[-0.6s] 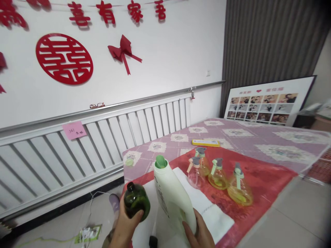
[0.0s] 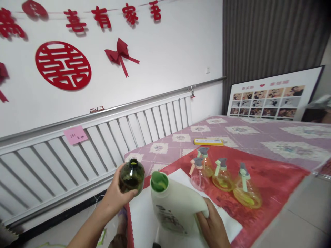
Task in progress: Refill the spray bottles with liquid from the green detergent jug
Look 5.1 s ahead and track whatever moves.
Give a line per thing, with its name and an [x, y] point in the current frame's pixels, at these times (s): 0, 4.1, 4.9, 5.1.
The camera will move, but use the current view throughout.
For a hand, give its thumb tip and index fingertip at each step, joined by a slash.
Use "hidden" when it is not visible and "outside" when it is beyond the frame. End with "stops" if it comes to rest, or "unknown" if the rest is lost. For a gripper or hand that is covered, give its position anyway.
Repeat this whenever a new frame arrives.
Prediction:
dark green round bottle: [132, 177] [158, 170] stops
left hand: [136, 187]/[126, 164] [155, 181]/[157, 155] [157, 179]/[160, 154] [157, 178]/[161, 155]

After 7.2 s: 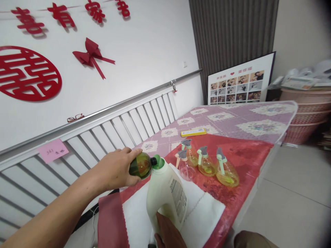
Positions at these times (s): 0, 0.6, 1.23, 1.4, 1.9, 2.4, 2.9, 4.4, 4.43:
dark green round bottle: [141, 165] [142, 164] [144, 164] [143, 164] [144, 164] [144, 163] [145, 162] [150, 156] [150, 156]
left hand: [137, 176]/[142, 151] [140, 176]/[144, 151] [141, 175]/[145, 150] [141, 176]/[146, 151] [142, 176]/[143, 151] [140, 174]/[142, 154] [142, 173]/[146, 150] [149, 165]/[151, 148] [149, 164]/[152, 148]

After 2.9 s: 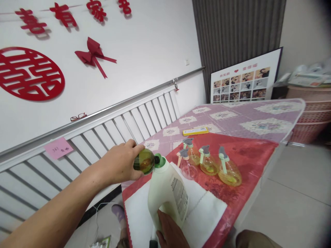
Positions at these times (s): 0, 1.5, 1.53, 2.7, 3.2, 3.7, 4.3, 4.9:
dark green round bottle: [145, 161] [150, 155] [150, 155] [150, 156] [120, 178] [128, 208] [132, 212] [133, 211]
pale green detergent jug: [168, 196] [168, 197] [168, 197] [167, 197] [166, 191] [153, 193] stops
black pump head: [153, 244] [153, 244] [153, 244] [153, 244] [153, 244] [153, 244] outside [128, 220]
left hand: [142, 172]/[146, 150] [149, 164]/[152, 148] [149, 163]/[152, 147] [148, 167]/[152, 147] [117, 189]/[116, 165] [122, 210]/[121, 203] [131, 219]/[123, 207] [134, 219]/[125, 207]
right hand: [163, 233]/[155, 210] [163, 232]/[155, 210] [163, 232]/[155, 210] [163, 229]/[156, 210] [161, 228]/[156, 209] [155, 240]/[149, 232] [149, 247]/outside [121, 228]/[116, 219]

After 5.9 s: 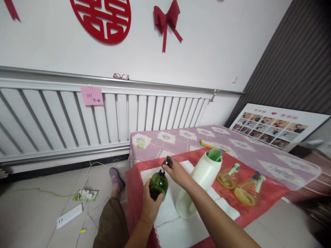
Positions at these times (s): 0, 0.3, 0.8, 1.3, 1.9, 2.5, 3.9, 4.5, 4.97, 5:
dark green round bottle: [159, 186] [158, 186] [158, 186] [159, 186] [157, 188] [157, 189] [158, 189] [159, 189] [158, 171] [158, 168]
black pump head: [169, 162] [166, 164] [165, 167] [165, 170] [163, 174] [163, 175] [165, 176] [165, 176] [166, 157] [166, 155]
right hand: [163, 164]/[163, 165] [162, 166]/[162, 168] [161, 170]/[160, 173] [161, 173]/[161, 171] [157, 177]/[161, 170] [157, 179]/[159, 174] [161, 179]/[162, 173] [160, 178]/[162, 175] [160, 160]/[161, 159] [159, 158]/[161, 157]

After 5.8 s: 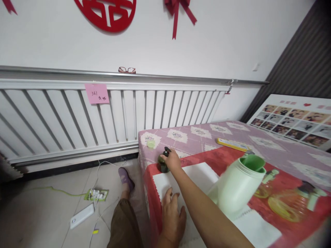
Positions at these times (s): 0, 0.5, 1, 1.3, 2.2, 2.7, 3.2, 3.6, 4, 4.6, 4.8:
pale green detergent jug: [236, 187] [236, 187] [236, 187] [236, 187] [236, 187] [236, 187] [236, 187] [242, 207] [229, 188] [230, 184] [235, 186]
pink spray bottle: hidden hidden hidden [269, 186] [236, 179] [239, 181] [256, 195] [264, 200] stops
left hand: [181, 207]/[179, 194] [182, 208]/[179, 193] [180, 211]/[180, 200] [177, 211]/[177, 201] unknown
right hand: [162, 155]/[165, 151] [168, 165]/[175, 154] [226, 226]/[222, 216] [277, 222]/[267, 215] [233, 184]/[246, 174] [236, 184]/[249, 174] [250, 196]/[268, 185] [257, 202]/[276, 190] [259, 203]/[279, 193] [259, 204]/[276, 192] [258, 204]/[276, 191]

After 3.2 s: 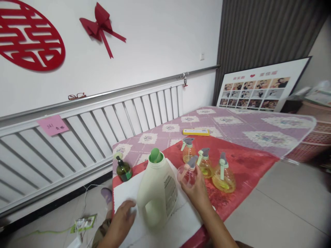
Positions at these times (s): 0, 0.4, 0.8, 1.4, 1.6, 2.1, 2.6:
pale green detergent jug: [157, 192] [157, 192] [152, 178] [159, 174] stops
pink spray bottle: [187, 175] [191, 178] [193, 179] [192, 179] [191, 178] [181, 186] [170, 217]
left hand: [134, 212]/[137, 204] [149, 210]/[149, 202] [144, 184]/[141, 180] [154, 177]/[150, 173] [151, 178]/[145, 175] [164, 216]/[159, 201] [175, 243]/[171, 200]
right hand: [182, 178]/[194, 163] [186, 182]/[199, 166] [187, 182]/[201, 167] [187, 183]/[200, 167] [185, 183]/[199, 167] [177, 197]/[183, 172] [175, 235]/[164, 192]

